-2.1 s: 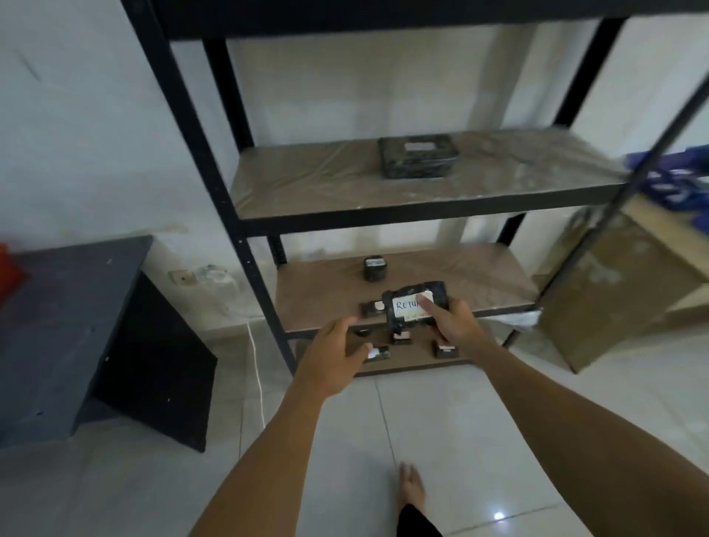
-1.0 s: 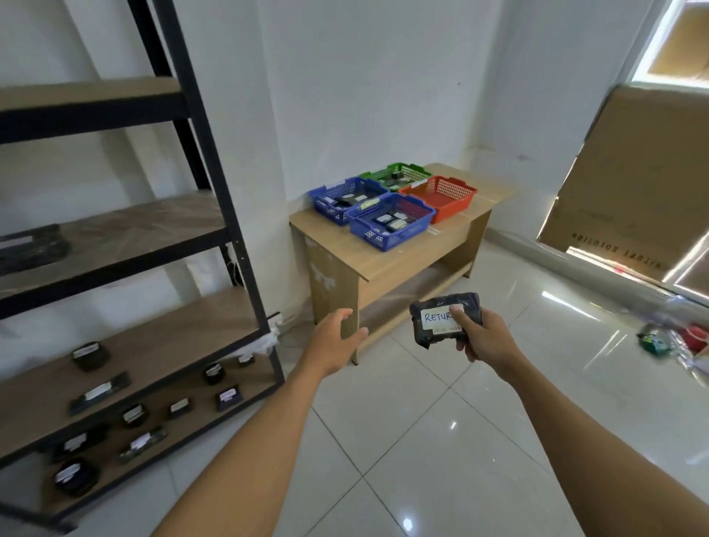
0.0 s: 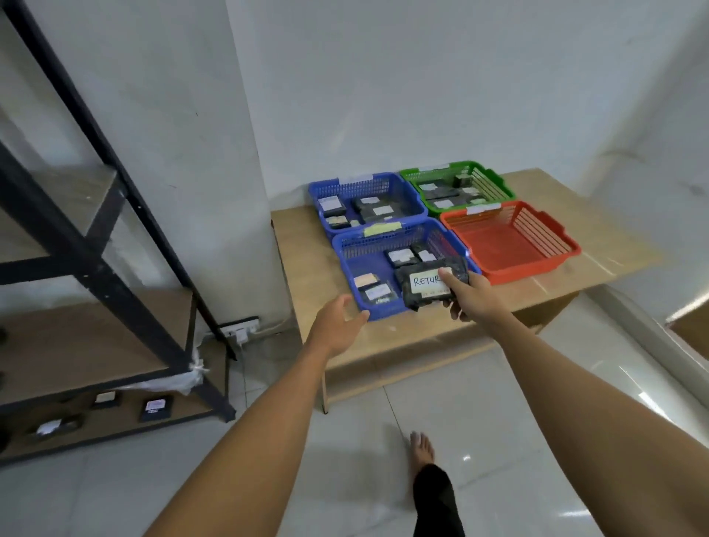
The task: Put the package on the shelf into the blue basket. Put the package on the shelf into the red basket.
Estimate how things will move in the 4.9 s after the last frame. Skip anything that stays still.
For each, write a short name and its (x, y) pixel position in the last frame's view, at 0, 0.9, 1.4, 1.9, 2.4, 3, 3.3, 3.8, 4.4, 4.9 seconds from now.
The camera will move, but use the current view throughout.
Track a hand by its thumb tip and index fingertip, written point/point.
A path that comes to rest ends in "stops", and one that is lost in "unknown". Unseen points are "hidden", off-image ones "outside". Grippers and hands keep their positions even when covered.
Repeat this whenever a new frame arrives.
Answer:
black rectangular package with pale RETURN label: (433, 281) (373, 245) (364, 258) stops
left hand: (366, 312)/(352, 300) (348, 265)/(353, 268) (347, 265)/(353, 267) (351, 265)/(352, 267) (367, 246)/(344, 231) (407, 319)/(364, 294) (389, 408)/(342, 388) outside outside outside
right hand: (440, 268)/(440, 290) (377, 243)/(381, 248) (370, 257)/(386, 259) (372, 252)/(385, 255) (404, 234)/(408, 215) (458, 288)/(444, 243) (424, 390)/(393, 337) outside/(237, 516) outside (52, 510)/(92, 485)

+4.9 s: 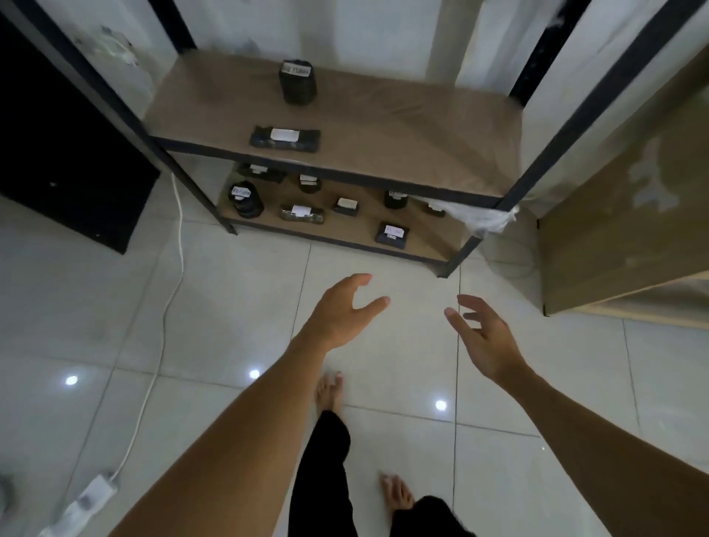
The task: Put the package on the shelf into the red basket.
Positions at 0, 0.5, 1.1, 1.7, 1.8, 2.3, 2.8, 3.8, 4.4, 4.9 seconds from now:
flat black package with pink RETURN label: (392, 235) (392, 235) (392, 235) (392, 235) (392, 236) (377, 256) (394, 283) outside outside outside
small black box package with RETURN label: (435, 208) (435, 208) (435, 208) (436, 207) (435, 208) (416, 235) (439, 254) outside hidden outside
left hand: (386, 297)/(371, 275) (380, 252)/(373, 243) (392, 234)/(383, 218) (392, 239)/(385, 226) (392, 241)/(386, 226) (380, 256)/(374, 251) (397, 280)/(389, 276) outside outside outside
right hand: (449, 307)/(456, 296) (409, 252)/(416, 251) (437, 208)/(445, 211) (430, 205)/(446, 206) (428, 206)/(446, 207) (413, 230)/(416, 236) (441, 247)/(437, 261) outside unknown

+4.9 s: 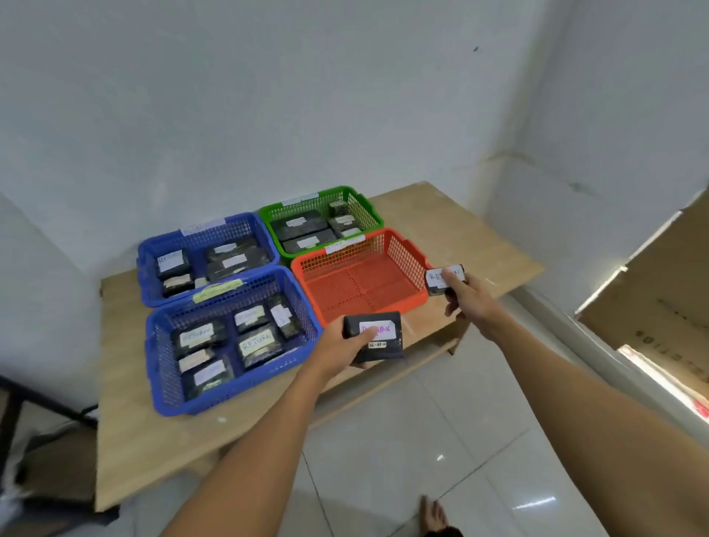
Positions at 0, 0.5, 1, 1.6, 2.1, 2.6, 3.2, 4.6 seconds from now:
flat black package with pink RETURN label: (373, 337) (381, 282) (401, 290) stops
small black box package with RETURN label: (445, 279) (420, 236) (407, 233) (401, 235) (378, 262) (396, 273) stops
left hand: (374, 329)/(367, 324) (382, 277)/(375, 279) (401, 285)/(389, 288) (407, 285)/(385, 287) (367, 289)/(373, 287) (355, 299)/(358, 298) (356, 260)/(341, 258) outside
right hand: (443, 270)/(439, 291) (417, 233)/(421, 246) (405, 230)/(408, 237) (400, 234)/(404, 238) (379, 263)/(376, 259) (395, 270)/(386, 269) (380, 242)/(378, 226) outside/(242, 488)

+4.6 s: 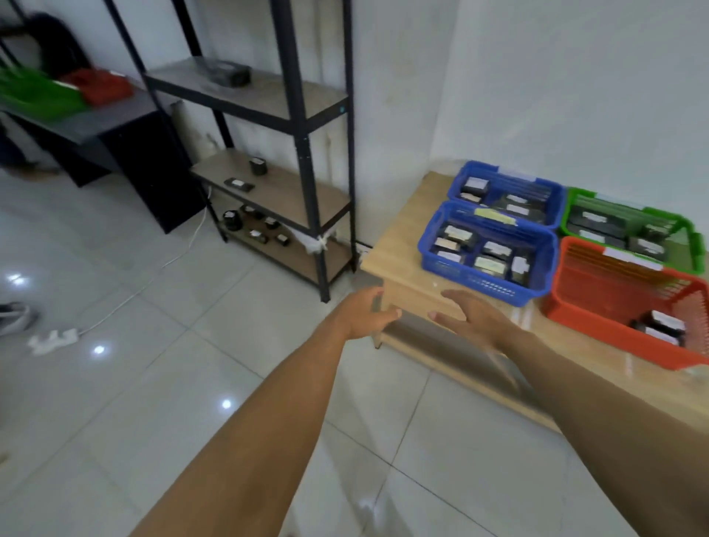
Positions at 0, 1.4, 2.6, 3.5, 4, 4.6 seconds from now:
round black package with RETURN label: hidden (233, 194) (311, 243) (300, 251) (257, 251) (193, 211)
left hand: (400, 313)/(384, 290) (201, 217)/(207, 216) (273, 255)/(278, 251) (267, 259)/(272, 256) (231, 251)/(239, 249) (174, 204)/(190, 202)
right hand: (430, 315)/(444, 294) (213, 216)/(232, 223) (308, 238)/(318, 246) (299, 249)/(303, 255) (264, 251)/(267, 255) (207, 215)/(208, 217)

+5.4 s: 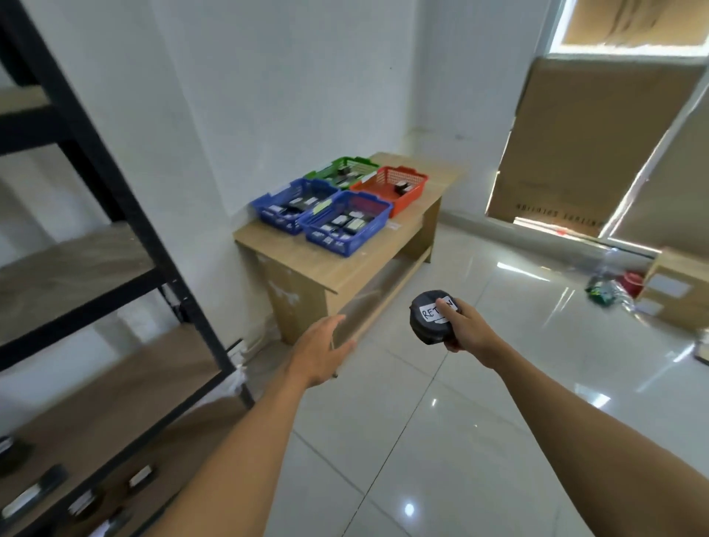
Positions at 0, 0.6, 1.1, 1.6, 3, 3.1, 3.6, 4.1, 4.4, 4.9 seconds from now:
round black package with RETURN label: (433, 317) (503, 211) (480, 161) (437, 161) (388, 181) stops
left hand: (354, 339)/(343, 315) (457, 230)/(439, 222) (445, 185)/(430, 181) (407, 180)/(393, 182) (367, 194)/(363, 197) (367, 194)/(362, 197) (367, 196)/(363, 199) (367, 194)/(362, 197) (368, 195)/(364, 197) (386, 174)/(370, 182)
right hand: (437, 302)/(432, 314) (505, 199)/(499, 211) (480, 151)/(476, 161) (437, 151)/(435, 160) (387, 175)/(390, 179) (387, 175)/(389, 177) (386, 183)/(389, 177) (385, 180)/(383, 173) (388, 183)/(384, 178) (403, 163)/(394, 164)

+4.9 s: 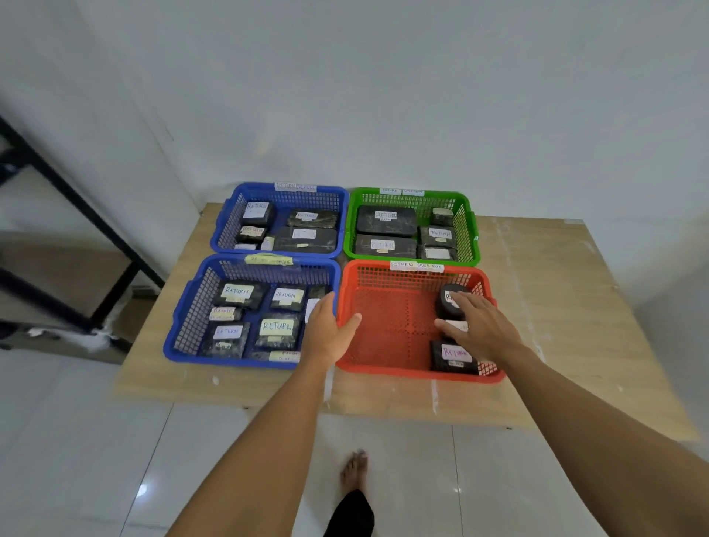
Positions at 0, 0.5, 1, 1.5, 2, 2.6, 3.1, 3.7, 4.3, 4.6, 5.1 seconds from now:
left hand: (361, 311)/(336, 295) (324, 444)/(297, 402) outside outside outside outside outside outside outside outside outside
right hand: (437, 319)/(453, 295) (383, 426)/(389, 369) outside/(159, 481) outside outside outside outside outside (30, 309)/(46, 308) (46, 305)/(66, 303) (46, 308)/(62, 303)

